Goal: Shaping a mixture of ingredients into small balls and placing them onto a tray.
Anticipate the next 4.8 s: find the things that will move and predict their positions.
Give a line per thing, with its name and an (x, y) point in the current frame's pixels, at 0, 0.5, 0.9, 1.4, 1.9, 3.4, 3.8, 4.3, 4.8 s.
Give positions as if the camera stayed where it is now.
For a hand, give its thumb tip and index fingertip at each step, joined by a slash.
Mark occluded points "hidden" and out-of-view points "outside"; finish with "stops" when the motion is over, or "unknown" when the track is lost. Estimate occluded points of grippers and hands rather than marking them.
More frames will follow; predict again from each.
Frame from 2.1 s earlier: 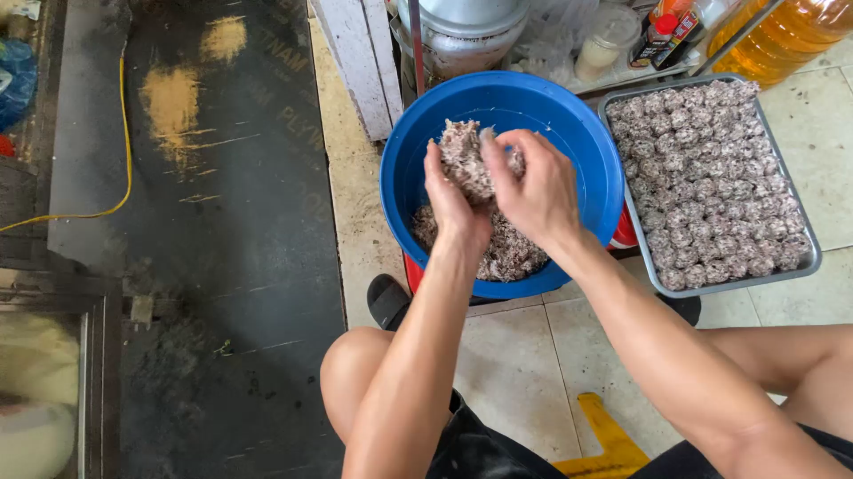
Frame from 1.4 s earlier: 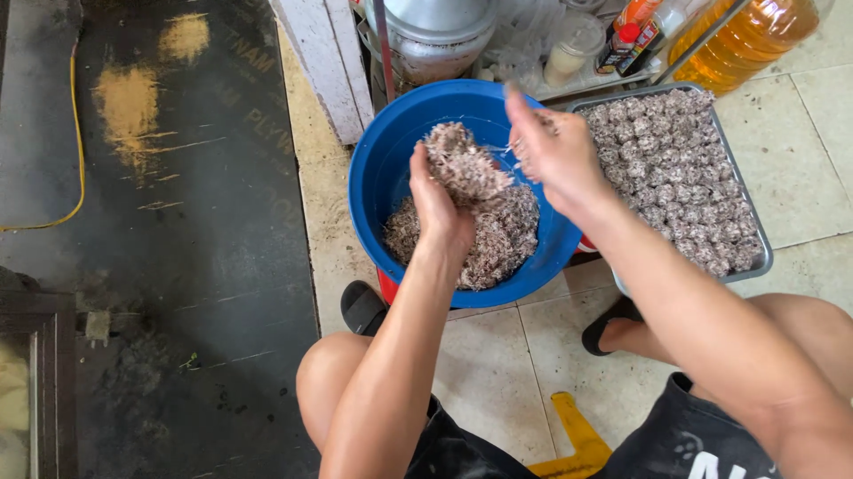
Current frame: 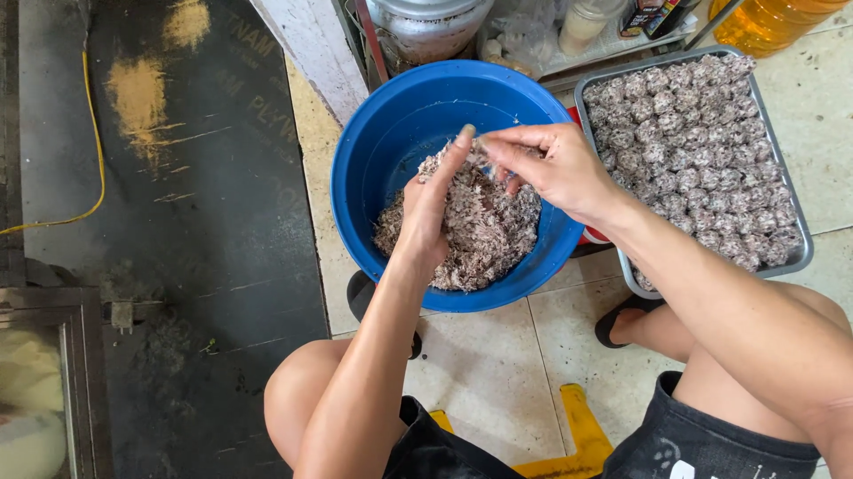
large clump of speckled mixture: (456, 189) (448, 182) (422, 165) (410, 166) (414, 168) (445, 166) (458, 175) (447, 186) (462, 198)
small speckled mixture ball: (522, 160) (534, 171) (497, 179) (499, 198) (511, 197) (670, 160) (638, 177) hidden hidden
left hand: (461, 141)/(478, 145) (445, 146)/(457, 142) (405, 126)/(421, 124) (385, 126)/(407, 113) (393, 125)/(414, 117) (413, 106)/(454, 102) (431, 113)/(477, 116) (408, 131)/(471, 138) (446, 147)/(482, 167)
right hand: (486, 158)/(476, 143) (511, 132)/(505, 138) (513, 136)/(486, 160) (516, 146)/(512, 188) (524, 161)/(503, 181) (664, 147)/(656, 138) (622, 192)/(638, 163) (520, 173)/(512, 161) (445, 152)/(467, 164)

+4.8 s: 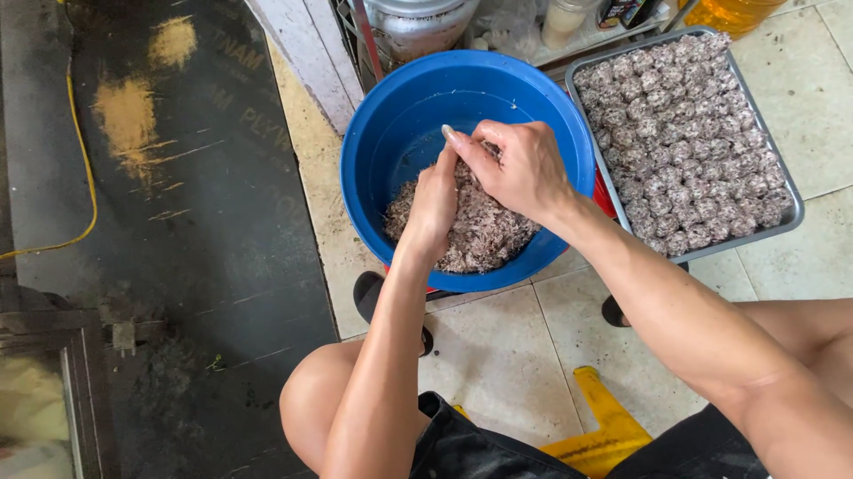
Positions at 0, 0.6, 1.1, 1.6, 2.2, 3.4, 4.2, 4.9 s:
large clump of speckled mixture: (467, 186) (462, 181) (454, 176) (456, 176) (455, 179) (447, 185) (449, 180) (451, 178)
small speckled mixture ball: hidden (509, 137) (528, 159) (509, 153) (511, 147) (540, 147) (533, 147) (558, 158)
left hand: (447, 138)/(482, 157) (480, 140)/(476, 137) (464, 131)/(467, 131) (436, 114)/(456, 128) (430, 114)/(468, 126) (409, 115)/(465, 137) (410, 112)/(468, 133) (413, 110)/(469, 131)
right hand: (450, 140)/(470, 151) (503, 99)/(490, 126) (522, 119)/(514, 128) (526, 115)/(504, 127) (535, 105)/(509, 122) (533, 108)/(525, 122) (546, 123)/(528, 130) (568, 123)/(543, 140)

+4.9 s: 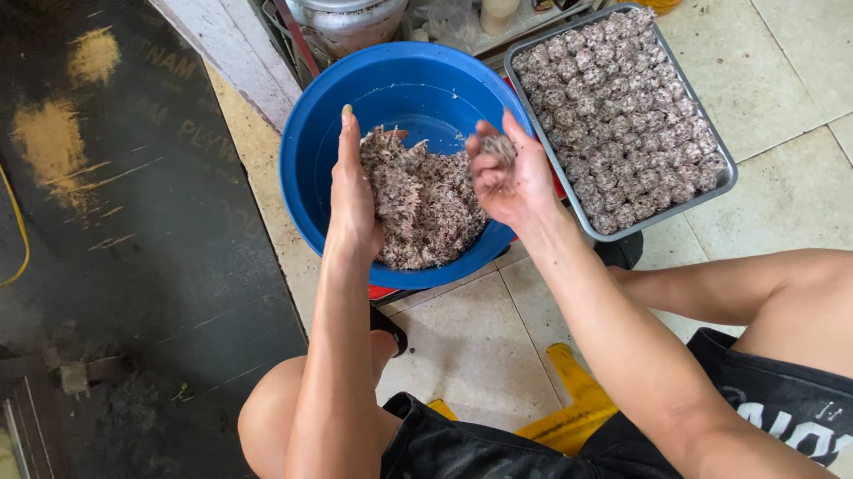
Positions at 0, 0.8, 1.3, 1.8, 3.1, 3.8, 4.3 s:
large clump of speckled mixture: (392, 180) (401, 183) (425, 141) (401, 161) (377, 160) (371, 160) (385, 165)
small speckled mixture ball: (498, 149) (580, 153) hidden hidden hidden hidden hidden
small speckled mixture ball: hidden hidden hidden hidden (466, 167) (466, 170) (450, 175)
left hand: (340, 114)/(406, 130) (360, 121)/(415, 128) (338, 125)/(403, 98) (361, 123)/(393, 113) (328, 131)/(367, 117) (318, 134)/(371, 125) (324, 125)/(380, 122)
right hand: (504, 112)/(482, 133) (575, 157)/(580, 135) (488, 122)/(435, 112) (399, 118)/(407, 102) (451, 125)/(449, 136) (470, 136)/(460, 151) (439, 124)/(434, 149)

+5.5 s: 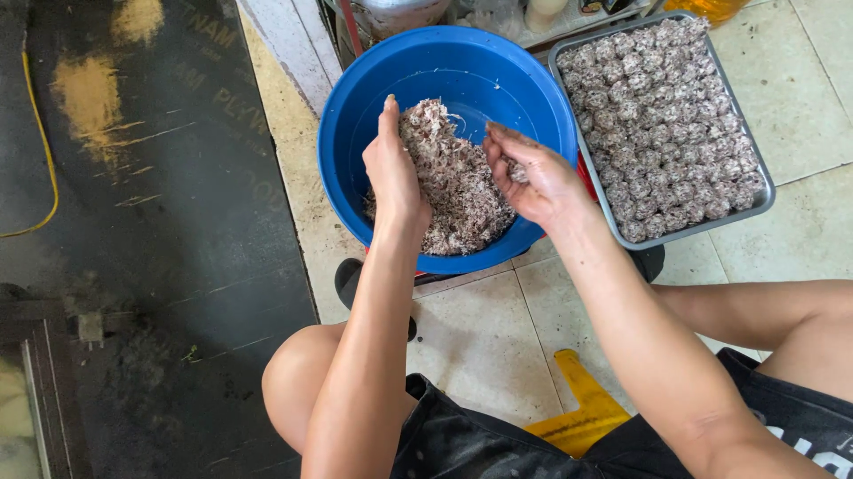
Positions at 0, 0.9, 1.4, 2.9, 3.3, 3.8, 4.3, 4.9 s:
large clump of speckled mixture: (431, 149) (428, 143) (426, 142) (482, 162) (455, 158) (453, 158) (444, 142) (437, 140)
small speckled mixture ball: (517, 170) (497, 174) (514, 163) hidden hidden hidden hidden hidden
small speckled mixture ball: hidden hidden hidden hidden hidden (484, 113) (523, 138) (488, 157)
left hand: (387, 99)/(421, 104) (388, 96)/(423, 103) (388, 96)/(424, 100) (452, 90)/(476, 82) (419, 97)/(470, 109) (429, 105)/(470, 114) (411, 92)/(447, 108) (401, 91)/(441, 103)
right hand: (501, 123)/(493, 128) (503, 134)/(502, 163) (523, 125)/(520, 147) (527, 126)/(507, 125) (451, 103)/(452, 99) (441, 107)/(474, 128) (524, 99)/(522, 120) (507, 129)/(489, 129)

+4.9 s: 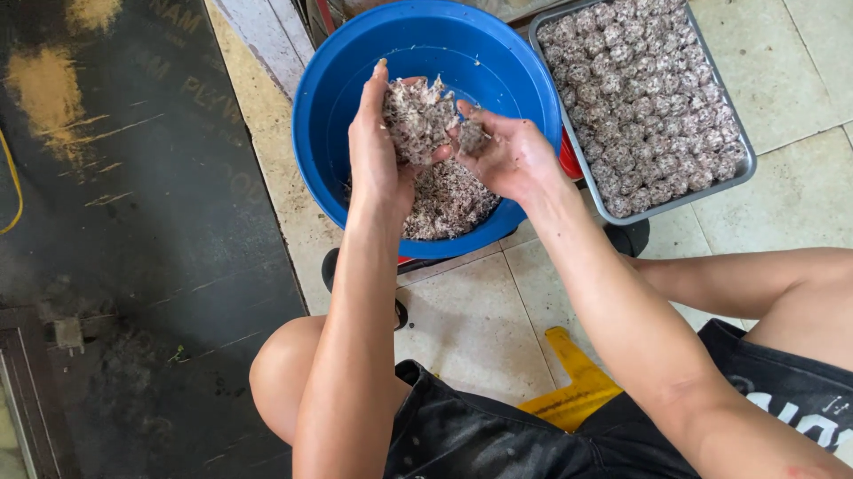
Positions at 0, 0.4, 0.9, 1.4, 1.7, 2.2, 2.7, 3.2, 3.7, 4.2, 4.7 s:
large clump of speckled mixture: (417, 120) (419, 117) (417, 121) (420, 112) (431, 110) (446, 121) (448, 120) (443, 127) (441, 137) (442, 150) (431, 143)
small speckled mixture ball: (472, 137) (491, 148) (492, 144) (522, 121) (578, 149) (645, 172) (635, 169) hidden hidden hidden hidden
small speckled mixture ball: hidden hidden hidden hidden hidden hidden hidden hidden hidden (457, 106) (503, 95)
left hand: (376, 68)/(420, 81) (378, 67)/(421, 77) (379, 68)/(421, 83) (383, 61)/(423, 76) (396, 56)/(438, 70) (419, 65)/(455, 81) (422, 62)/(458, 80) (385, 81)/(452, 116) (405, 87)/(449, 102) (404, 96)/(452, 106) (415, 98)/(431, 98)
right hand: (490, 107)/(471, 107) (485, 103)/(489, 136) (492, 110)/(477, 127) (528, 100)/(508, 107) (586, 100)/(584, 141) (651, 138)/(638, 164) (602, 175)/(620, 149) (422, 110)/(437, 100) (403, 101)/(430, 106) (418, 101)/(455, 121) (524, 31)/(475, 77)

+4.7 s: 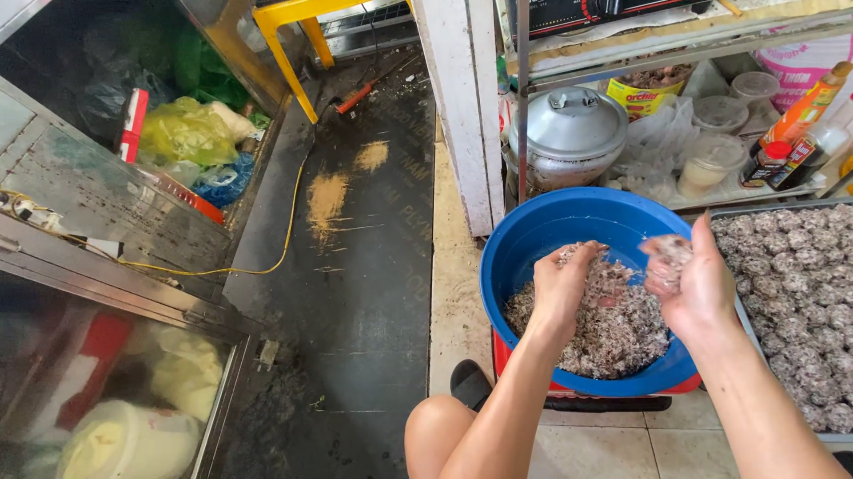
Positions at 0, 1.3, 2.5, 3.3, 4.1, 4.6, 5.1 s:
large clump of speckled mixture: (597, 279) (598, 272) (591, 258) (626, 271) (620, 279) (597, 245) (611, 258)
small speckled mixture ball: (670, 261) (656, 300) (656, 285) outside hidden hidden hidden
left hand: (593, 244)/(605, 248) (592, 235)/(606, 241) (581, 223)/(596, 231) (623, 231)/(637, 243) (621, 234)/(645, 245) (549, 228)/(600, 220) (579, 229)/(610, 250)
right hand: (699, 219)/(646, 242) (672, 261)/(634, 279) (667, 258)/(648, 260) outside (769, 320)/(755, 305) (584, 258)/(611, 209) (582, 238)/(609, 239)

